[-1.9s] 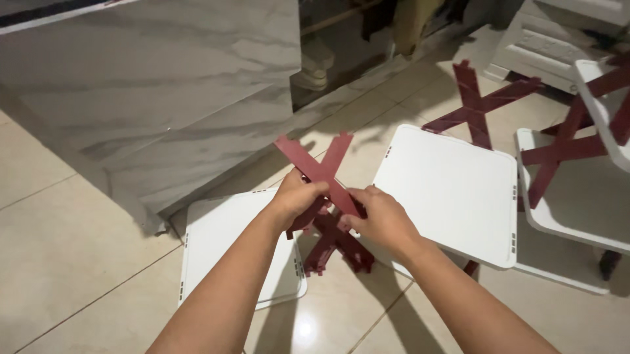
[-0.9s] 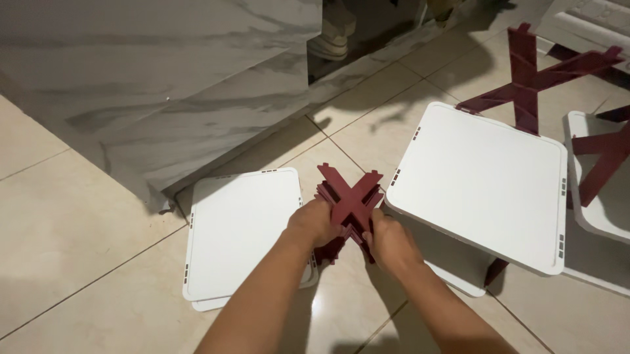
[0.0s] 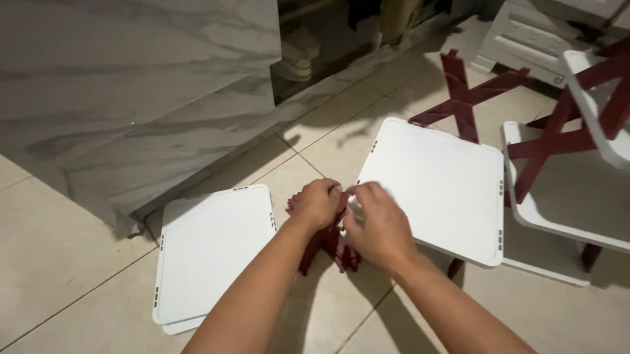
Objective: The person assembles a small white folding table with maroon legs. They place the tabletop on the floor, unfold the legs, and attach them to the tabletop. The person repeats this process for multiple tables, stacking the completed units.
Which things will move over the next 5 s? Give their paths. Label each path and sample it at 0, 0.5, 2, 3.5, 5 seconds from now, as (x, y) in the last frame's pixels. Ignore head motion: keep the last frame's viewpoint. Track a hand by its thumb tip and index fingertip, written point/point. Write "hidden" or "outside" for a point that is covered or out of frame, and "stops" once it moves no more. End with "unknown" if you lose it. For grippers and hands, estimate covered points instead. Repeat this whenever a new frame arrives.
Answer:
maroon X-shaped leg: (461, 100) (461, 100) (461, 100) (441, 113) (327, 131)
left hand: (337, 189)/(338, 188) (361, 193)/(356, 187) (426, 157)/(404, 143) (406, 153)/(385, 131) (321, 152)/(318, 138)
right hand: (349, 218)/(351, 191) (413, 247)/(385, 203) (448, 154)/(474, 153) (432, 157)/(439, 158) (363, 173)/(376, 156)

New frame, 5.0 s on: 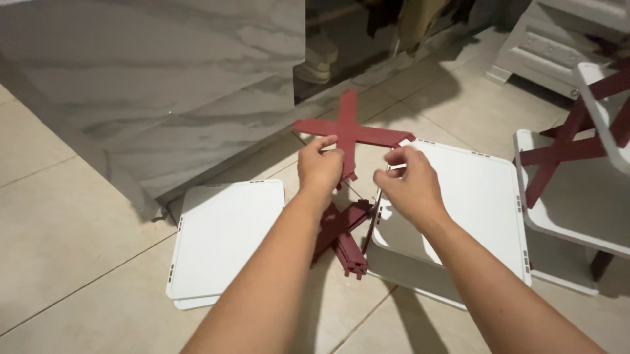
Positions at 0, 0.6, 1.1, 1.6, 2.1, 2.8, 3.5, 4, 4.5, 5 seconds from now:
maroon X-shaped leg: (348, 131) (319, 177) (325, 206) (329, 222) (330, 226) (330, 237) stops
white square tabletop panel: (453, 208) (453, 208) (453, 208) (453, 208) (453, 208) (453, 208) (453, 208) (444, 203) (449, 186) (453, 183)
maroon X-shaped leg: (372, 224) (372, 224) (372, 224) (372, 224) (372, 224) (372, 224) hidden hidden (372, 211) (362, 220)
left hand: (339, 152)/(336, 138) (311, 200)/(308, 178) (317, 227)/(316, 210) (318, 248)/(317, 227) (318, 245)/(315, 232) (353, 245)/(358, 210) (363, 227)/(368, 193) (363, 216)/(372, 201) (371, 215)/(371, 210) (355, 164)/(358, 166)
right hand: (378, 174)/(391, 159) (332, 202)/(341, 190) (333, 240)/(336, 222) (344, 252)/(343, 240) (332, 239)/(335, 231) (382, 195)/(382, 183) (403, 246)/(382, 201) (408, 238)/(383, 202) (420, 218)/(394, 176) (413, 221)/(381, 189)

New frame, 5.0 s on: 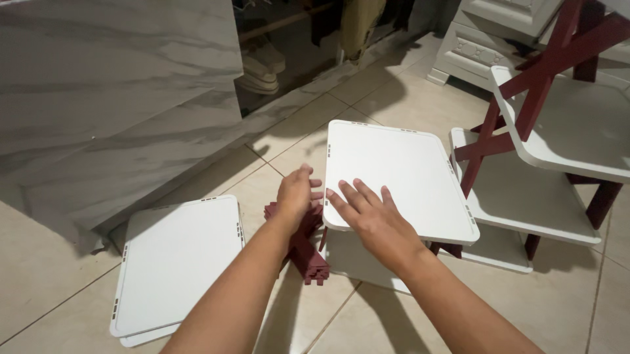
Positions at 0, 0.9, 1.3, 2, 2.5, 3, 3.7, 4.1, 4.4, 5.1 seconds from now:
white square tabletop panel: (396, 180) (303, 187) (271, 198) (220, 237) (195, 256) (188, 264) (189, 260) (194, 257) stops
maroon X-shaped leg: (323, 236) (323, 236) (323, 236) (323, 236) (323, 236) (323, 236) (323, 236) (323, 236) (323, 236) (330, 214)
left hand: (309, 170)/(313, 171) (242, 188)/(247, 178) (209, 209)/(215, 199) (161, 257)/(161, 254) (145, 275)/(134, 268) (148, 286)/(121, 272) (153, 284)/(120, 270) (217, 239)/(201, 213) (275, 212)/(270, 200) (334, 236)/(333, 221)
right hand: (365, 220)/(332, 193) (353, 192)/(364, 163) (332, 196)/(335, 175) (276, 229)/(274, 211) (252, 252)/(247, 235) (243, 268)/(235, 245) (249, 260)/(245, 237) (280, 234)/(275, 215) (298, 227)/(292, 211) (357, 229)/(348, 221)

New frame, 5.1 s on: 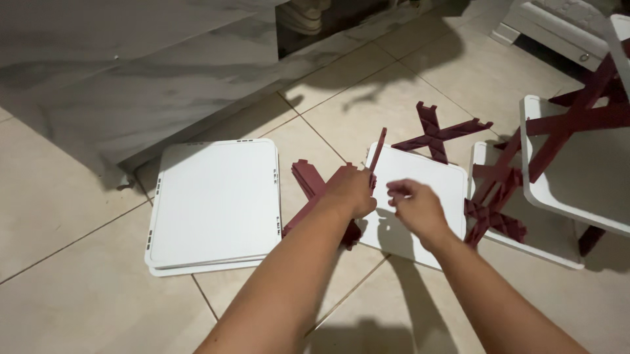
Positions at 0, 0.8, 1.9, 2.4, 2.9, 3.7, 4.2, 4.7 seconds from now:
maroon X-shaped leg: (373, 177) (377, 182) (380, 185) (379, 181) (375, 184) (373, 185) (378, 163) (368, 152)
left hand: (370, 201)/(369, 185) (368, 201)/(366, 202) (377, 203)/(369, 201) (377, 193)/(371, 204) (371, 201)/(369, 206) (371, 206)/(365, 201) (401, 174)/(385, 148) (372, 167)/(366, 161)
right hand: (396, 197)/(386, 187) (382, 251)/(369, 220) (385, 237)/(383, 192) (379, 218)/(388, 183) (387, 228)/(375, 205) (372, 227)/(377, 206) (376, 228)/(373, 194) (379, 227)/(380, 189)

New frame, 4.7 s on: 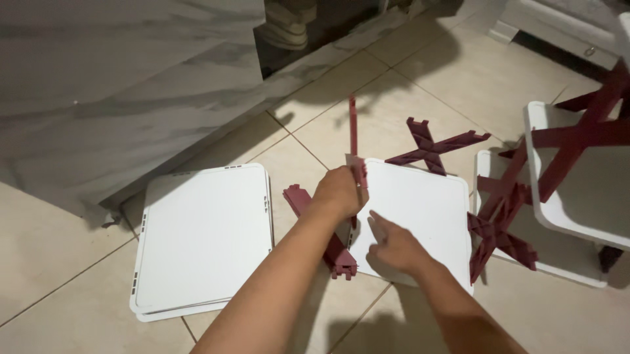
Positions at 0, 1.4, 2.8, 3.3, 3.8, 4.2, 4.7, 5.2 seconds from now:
maroon X-shaped leg: (356, 172) (320, 212) (310, 220) stops
maroon X-shaped leg: (493, 234) (493, 234) (485, 244) (484, 244) (492, 247) (493, 244) (488, 247) (493, 247)
left hand: (360, 189)/(354, 182) (309, 243)/(305, 227) (405, 261)/(405, 240) (435, 301)/(445, 272) (432, 313)/(446, 275) (431, 309)/(445, 277) (439, 292)/(435, 284) (436, 290)/(446, 245)
right hand: (374, 250)/(372, 208) (350, 246)/(347, 228) (461, 275)/(476, 291) (460, 259)/(466, 251) (463, 254)/(459, 258) (462, 252)/(461, 252) (463, 249)/(462, 245) (467, 248)/(467, 248)

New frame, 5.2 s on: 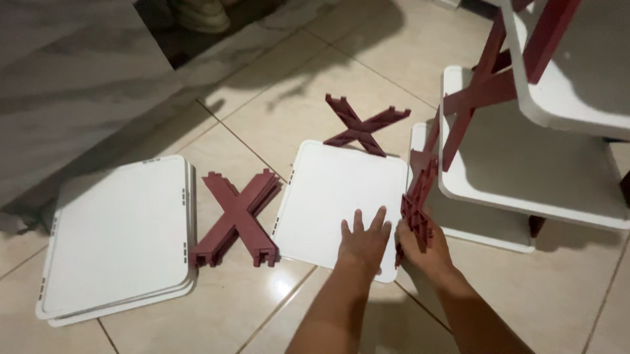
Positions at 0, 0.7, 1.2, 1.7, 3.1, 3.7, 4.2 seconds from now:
maroon X-shaped leg: (414, 222) (411, 220) (413, 216) (414, 213) (376, 161) (263, 157) (240, 185)
left hand: (375, 271)/(385, 224) (381, 259)/(391, 225) (393, 269)/(401, 218) (398, 268)/(400, 220) (336, 198)/(356, 176) (259, 202)/(271, 174) (238, 231)/(243, 203)
right hand: (401, 225)/(403, 225) (402, 218)/(399, 224) (403, 214)/(400, 220) (404, 208)/(401, 217) (356, 161)/(367, 160) (287, 200)/(296, 169) (269, 219)/(282, 203)

